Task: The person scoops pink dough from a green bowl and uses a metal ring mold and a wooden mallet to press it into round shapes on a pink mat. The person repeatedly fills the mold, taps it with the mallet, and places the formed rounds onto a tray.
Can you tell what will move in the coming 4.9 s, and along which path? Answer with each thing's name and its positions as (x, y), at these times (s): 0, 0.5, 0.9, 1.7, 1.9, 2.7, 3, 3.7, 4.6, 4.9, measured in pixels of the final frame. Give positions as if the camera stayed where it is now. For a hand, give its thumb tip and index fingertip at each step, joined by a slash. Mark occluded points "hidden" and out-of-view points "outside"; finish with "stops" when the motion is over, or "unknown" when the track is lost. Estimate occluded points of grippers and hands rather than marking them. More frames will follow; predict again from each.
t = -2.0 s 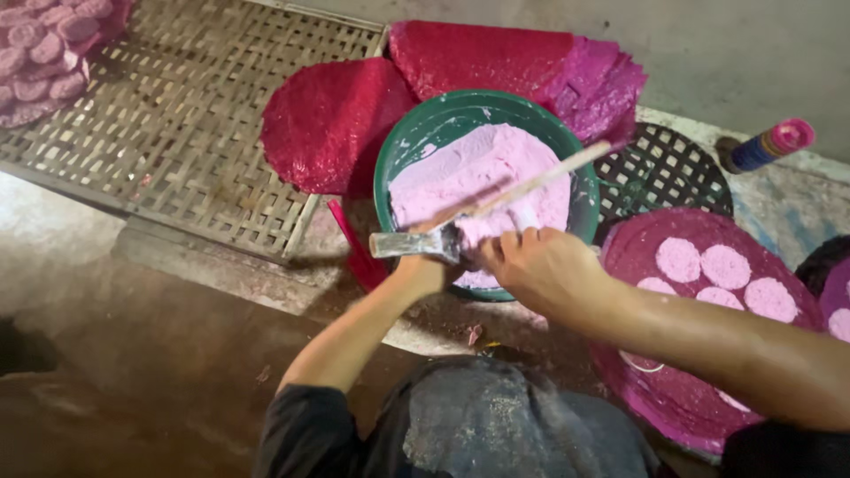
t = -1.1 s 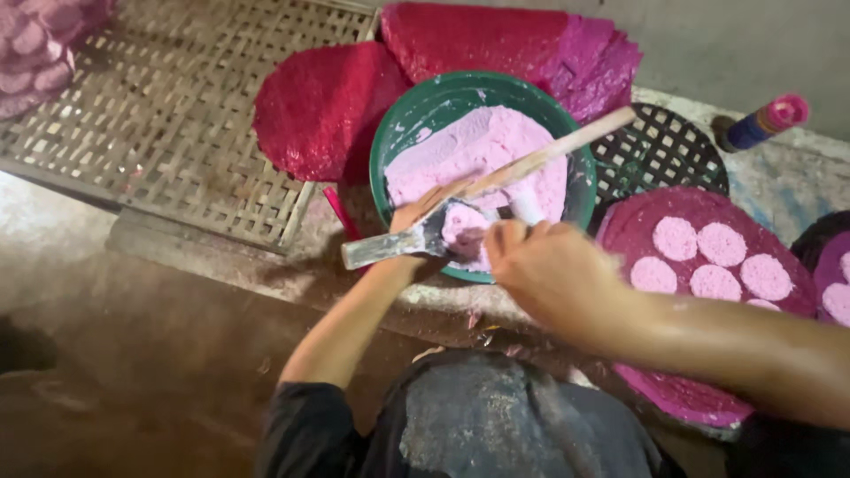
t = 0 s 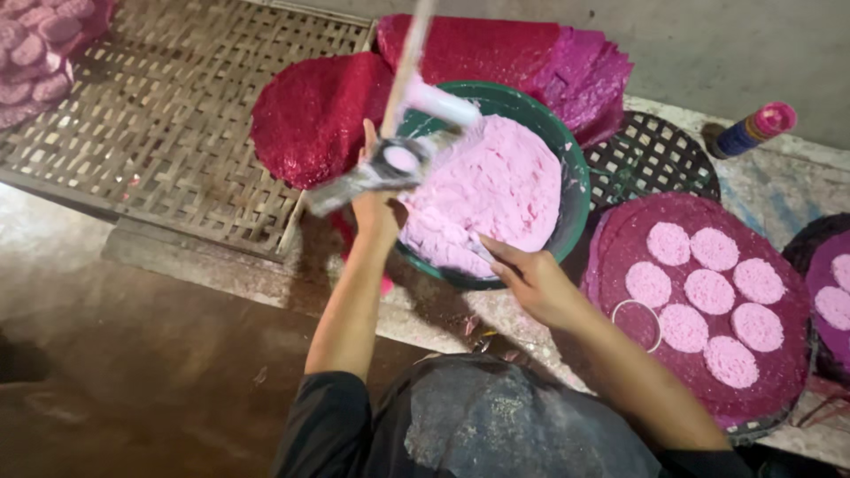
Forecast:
wooden dough press with brass barrel: (398, 153) (662, 276) (773, 361) (838, 355) (801, 331) (753, 307) (734, 306) (746, 303) outside outside
flat wooden stick: (478, 246) (551, 194) stops
white ring mold: (635, 327) (635, 327) (635, 327) (635, 327) (635, 327) (635, 327) (635, 327) (635, 327) (663, 328) (678, 331)
left hand: (422, 172)/(375, 128) (627, 319)/(653, 288) (766, 373)/(802, 312) (828, 245)/outside (758, 237)/(781, 227) (715, 224)/(731, 228) (711, 220)/(726, 226) (732, 220)/(750, 228) (761, 364)/(779, 337) (778, 375)/(764, 312)
right hand: (501, 266)/(491, 238) (839, 238)/(753, 178) outside outside outside/(848, 381) (845, 333)/(828, 366) (822, 337)/(793, 367) (824, 334)/(800, 358) outside outside

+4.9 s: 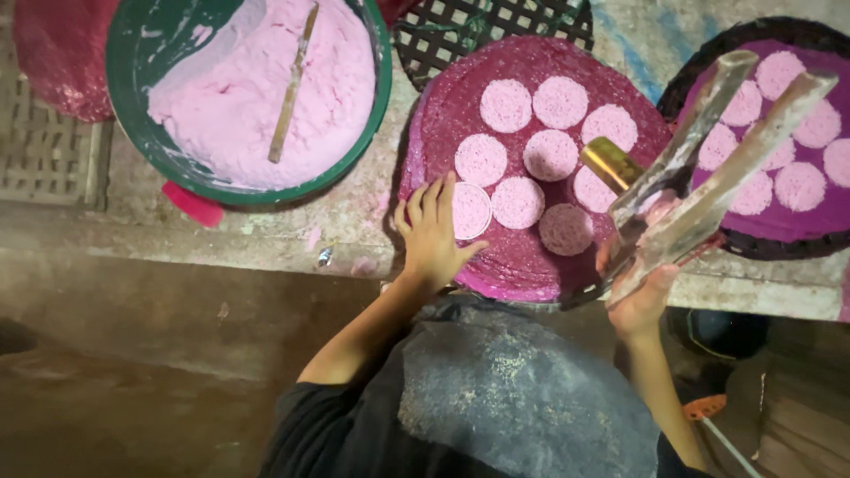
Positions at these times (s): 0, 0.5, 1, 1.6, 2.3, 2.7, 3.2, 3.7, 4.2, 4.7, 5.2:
wooden dough press with brass barrel: (664, 202) (633, 89) outside outside stops
white ring mold: (464, 211) (395, 216) (312, 219) (323, 220) (338, 222) stops
woven tray with purple mat and dough rounds: (777, 143) (777, 143) (777, 143) (777, 143) (738, 139) (751, 114) (778, 39) (822, 11) (838, 29) (801, 94) outside
dark woven tray with red spot: hidden hidden hidden hidden hidden hidden (752, 220) (741, 197) (755, 248) (709, 274) (796, 191)
left hand: (484, 246)/(449, 180) (424, 236)/(361, 193) (339, 240)/(292, 193) (322, 194)/(309, 154) (678, 226)/(677, 227) (673, 190)/(664, 184) (676, 132)/(673, 114) (720, 104)/(715, 99) (718, 106)/(713, 96) (674, 155)/(666, 149) (744, 97)/(733, 90)
right hand: (679, 277)/(632, 224) (656, 152)/(618, 142) outside (455, 3)/outside (788, 229)/(791, 226) (816, 238)/(844, 213) (815, 198)/(802, 209) (815, 180)/(797, 170) (842, 287)/(840, 261) (811, 316)/(816, 295) outside

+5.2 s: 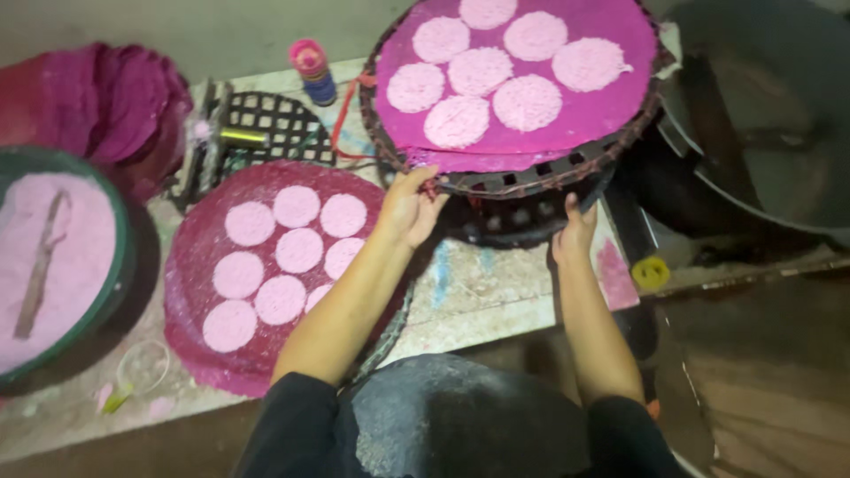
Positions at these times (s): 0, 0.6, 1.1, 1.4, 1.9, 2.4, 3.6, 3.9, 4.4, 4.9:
woven tray with purple mat and dough rounds: (502, 77) (486, 78) (528, 211) (533, 269) (535, 269) (526, 263) stops
dark woven tray with red spot: (525, 215) (471, 225) (447, 116) stops
small pink cup: (307, 54) (307, 54) (307, 54) (307, 54) (307, 54) (307, 54) (307, 54) (307, 54) (298, 49) (324, 141)
left hand: (432, 165)/(425, 163) (421, 175)/(418, 167) (433, 279)/(437, 262) (457, 313)/(461, 300) (461, 301)/(453, 294) (427, 237)/(439, 226) (429, 145)/(432, 125) (324, 238)/(330, 215) (220, 308)/(222, 285) (270, 250)/(268, 221)
right hand: (570, 183)/(588, 165) (508, 126)/(498, 121) (727, 311)/(707, 287) (804, 405)/(798, 399) (730, 327)/(738, 316) (745, 347)/(798, 351) (654, 249)/(672, 233) (379, 129)/(376, 109) (254, 53)/(266, 9) (282, 170)/(286, 119)

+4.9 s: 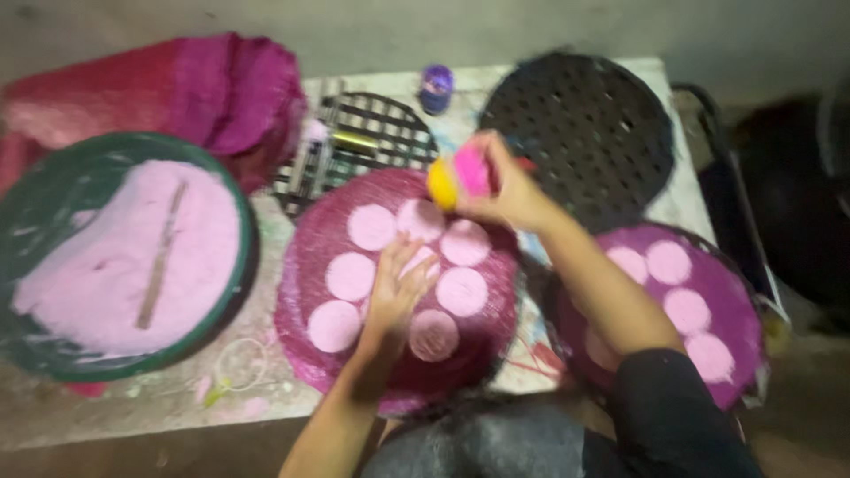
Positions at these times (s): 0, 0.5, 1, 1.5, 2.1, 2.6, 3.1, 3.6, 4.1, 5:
dark woven tray with red spot: (578, 139) (578, 139) (578, 139) (578, 139) (578, 139) (578, 139) (578, 139) (584, 142) (625, 237) (692, 332)
small yellow cup: (444, 183) (537, 313) (511, 305) (573, 184) (476, 187) stops
small pink cup: (475, 169) (619, 255) (634, 384) (765, 332) (753, 331) (753, 331) (753, 331) (753, 331) hidden hidden
left hand: (426, 284)/(419, 250) (538, 325)/(537, 287) (514, 313)/(503, 271) (588, 187)/(584, 158) (317, 228)/(303, 212) (267, 362)/(256, 342) (269, 362)/(252, 345) (298, 307)/(281, 290) (490, 204)/(507, 202) (429, 254)/(427, 231)
right hand: (453, 205)/(461, 150) (599, 275)/(619, 238) (630, 407)/(639, 365) (735, 324)/(790, 312) (571, 309)/(569, 289) (616, 181)/(648, 159) (505, 162)/(540, 114) (656, 162)/(653, 165) (727, 329)/(726, 309) (670, 323)/(678, 302)

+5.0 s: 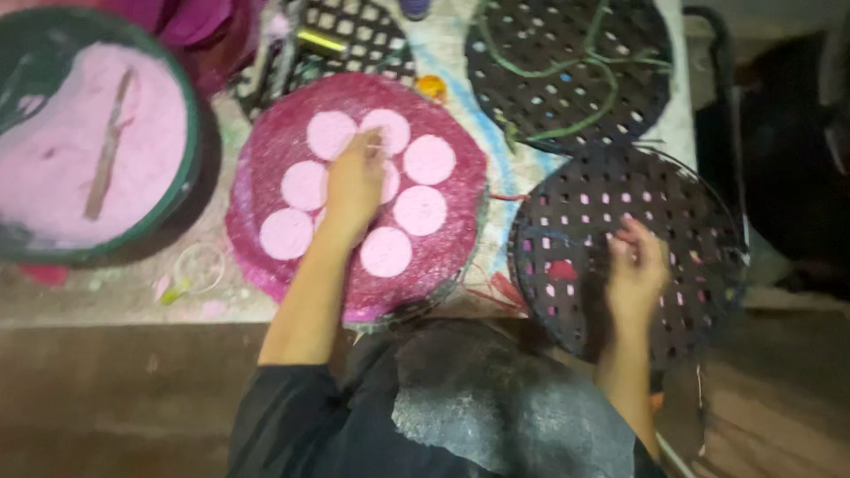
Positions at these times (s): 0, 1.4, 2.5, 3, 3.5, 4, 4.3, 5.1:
red mesh mat with dough rounds: (359, 194) (364, 191) (614, 242) stops
small yellow cup: (430, 89) (430, 89) (430, 89) (420, 71) outside outside (598, 115) (564, 303)
small purple cup: outside outside outside outside outside outside (589, 123) (544, 300)
small blue cup: hidden hidden hidden hidden hidden outside (574, 122) (582, 165)
left hand: (380, 156)/(379, 132) (271, 180)/(255, 186) (459, 171)/(454, 159) (272, 249)/(258, 240) (241, 234)/(235, 228) (219, 232)/(211, 225) (246, 212)/(239, 204) (359, 177)/(358, 163)
right hand: (618, 245)/(629, 225) (470, 166)/(472, 168) (617, 211)/(622, 198) (428, 77)/(427, 61) outside outside (604, 123)/(607, 110) (571, 300)/(574, 289)

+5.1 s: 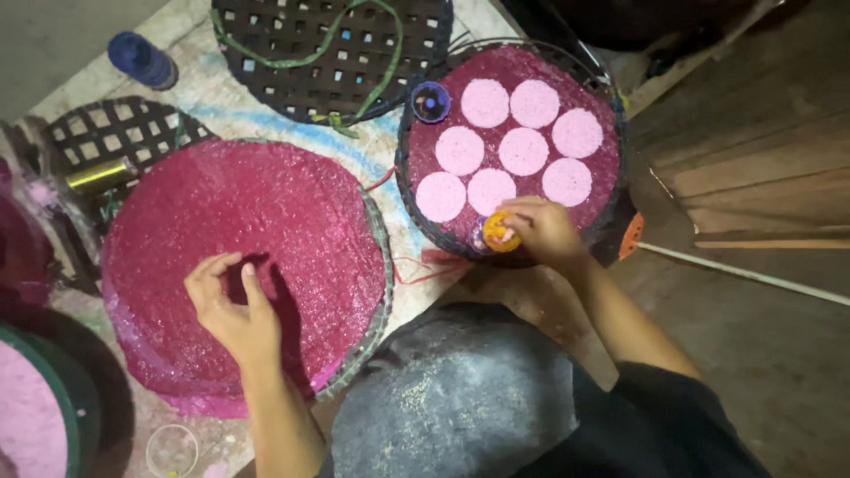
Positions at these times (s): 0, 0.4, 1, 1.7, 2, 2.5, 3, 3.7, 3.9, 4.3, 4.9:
wooden dough press with brass barrel: (56, 193) (56, 193) (56, 193) (56, 193) (40, 203) (115, 175) (229, 306) (215, 310) (201, 301) (211, 320) (207, 285)
white ring mold: (173, 450) (173, 450) (173, 450) (173, 450) (157, 451) (216, 342) (226, 345) stops
small yellow cup: (501, 231) (611, 100) (594, 82) stops
left hand: (248, 270)/(236, 260) (232, 281)/(220, 273) (252, 351)/(209, 372) (209, 439)/(202, 440) (199, 455)/(187, 453) (231, 348)/(221, 333) (28, 395)/(71, 370) (92, 370)/(126, 359) (68, 365)/(106, 350) (63, 388)/(106, 373) (73, 338)/(102, 330)
right hand: (507, 219)/(504, 208) (628, 87)/(628, 83) (360, 180)/(349, 147) (71, 236)/(43, 208) (31, 235)/outside (149, 197)/(148, 207) (287, 261)/(334, 283) (228, 299)/(288, 283) (217, 290)/(268, 268) (232, 299)/(275, 283) (237, 261)/(276, 250)

